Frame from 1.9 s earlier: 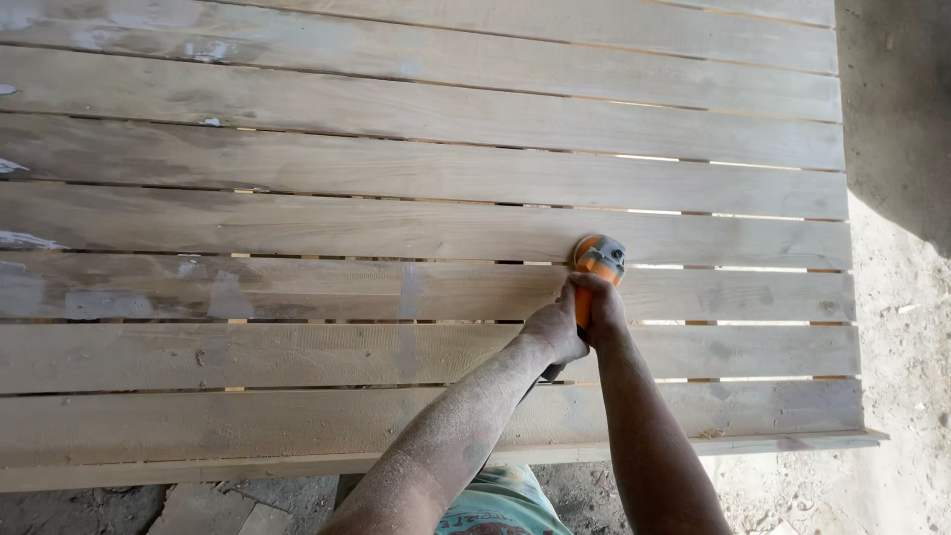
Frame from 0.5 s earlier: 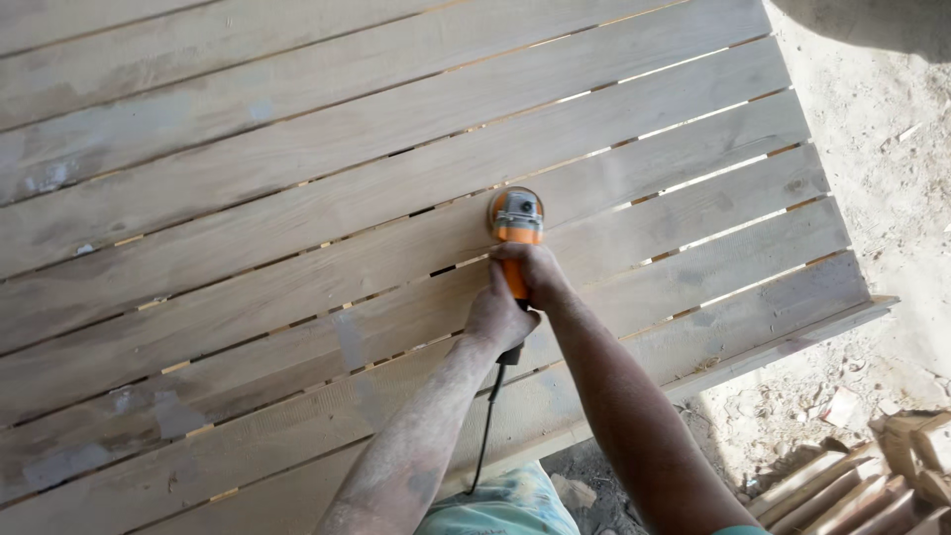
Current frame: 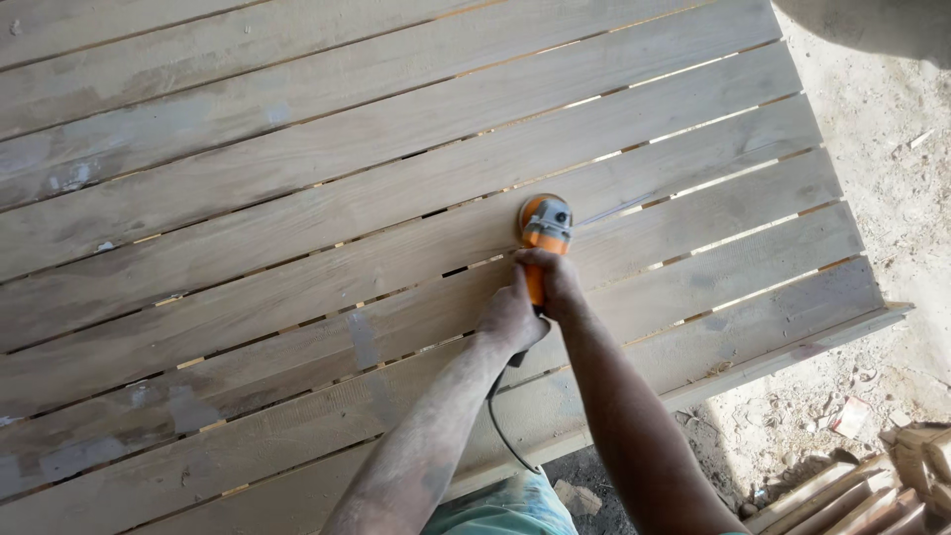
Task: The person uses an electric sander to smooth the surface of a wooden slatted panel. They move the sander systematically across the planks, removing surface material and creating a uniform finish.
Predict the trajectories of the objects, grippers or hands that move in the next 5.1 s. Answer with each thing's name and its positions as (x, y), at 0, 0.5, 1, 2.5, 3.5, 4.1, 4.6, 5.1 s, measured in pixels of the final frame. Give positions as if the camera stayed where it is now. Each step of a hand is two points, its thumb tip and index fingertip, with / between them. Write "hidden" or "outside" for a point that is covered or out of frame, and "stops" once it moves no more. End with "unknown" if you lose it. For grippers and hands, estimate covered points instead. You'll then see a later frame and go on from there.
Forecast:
orange electric sander: (544, 242) (259, 327) outside outside (316, 319) (68, 393) (286, 308) outside
left hand: (536, 318)/(511, 259) (298, 408)/(240, 356) outside outside (335, 394)/(304, 330) (148, 472)/(53, 431) (316, 380)/(267, 324) (77, 474)/outside
right hand: (525, 253)/(523, 252) (241, 350)/(247, 342) outside outside (268, 319)/(276, 313) (56, 424)/(93, 405) (278, 321)/(282, 317) outside/(9, 410)

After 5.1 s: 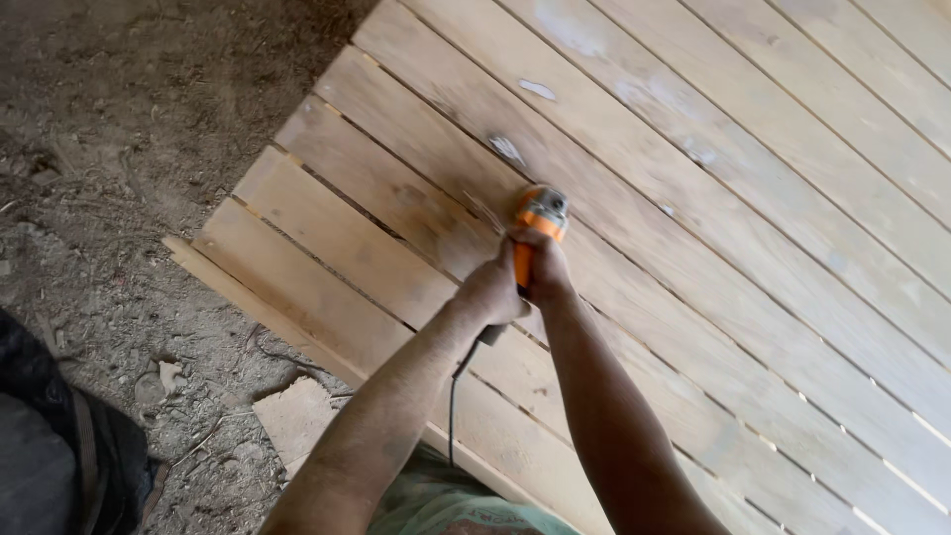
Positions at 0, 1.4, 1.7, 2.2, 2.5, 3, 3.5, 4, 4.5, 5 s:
orange electric sander: (538, 227) (538, 262) (394, 148) (432, 152) (516, 218) (608, 253) (402, 81) (542, 212) (611, 346) (402, 203)
left hand: (518, 309)/(504, 229) (511, 334)/(504, 264) (404, 231)/(365, 166) (428, 244)/(395, 167) (501, 298)/(481, 224) (574, 328)/(580, 253) (404, 169)/(369, 90) (518, 286)/(502, 216) (577, 410)/(572, 340) (403, 271)/(369, 216)
right hand: (518, 235)/(512, 233) (528, 269)/(523, 272) (403, 169)/(402, 174) (409, 161)/(409, 162) (497, 223)/(493, 222) (580, 273)/(573, 273) (424, 140)/(420, 146) (522, 217)/(515, 225) (585, 327)/(578, 329) (381, 216)/(380, 215)

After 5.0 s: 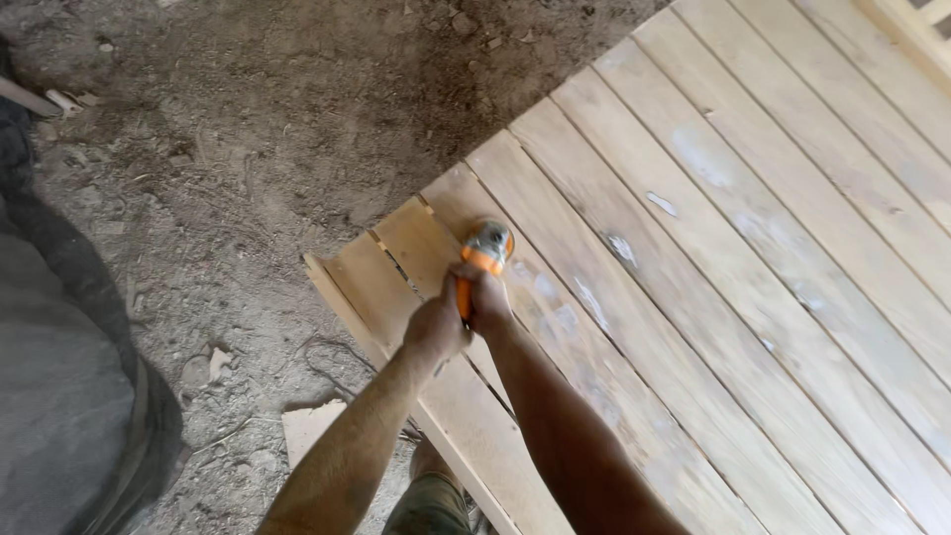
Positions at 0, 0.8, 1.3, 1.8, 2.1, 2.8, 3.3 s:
orange electric sander: (481, 260) (544, 352) (671, 506) (559, 428) (479, 336) (499, 333) (612, 484)
left hand: (462, 324)/(447, 263) (521, 423)/(511, 348) outside/(633, 484) (522, 498)/(516, 423) (465, 395)/(443, 336) (474, 407)/(463, 342) outside/(571, 468)
right hand: (459, 267)/(456, 264) (521, 351)/(520, 349) (654, 504)/(647, 492) (537, 436)/(536, 432) (455, 340)/(456, 335) (474, 336)/(473, 335) (591, 482)/(585, 474)

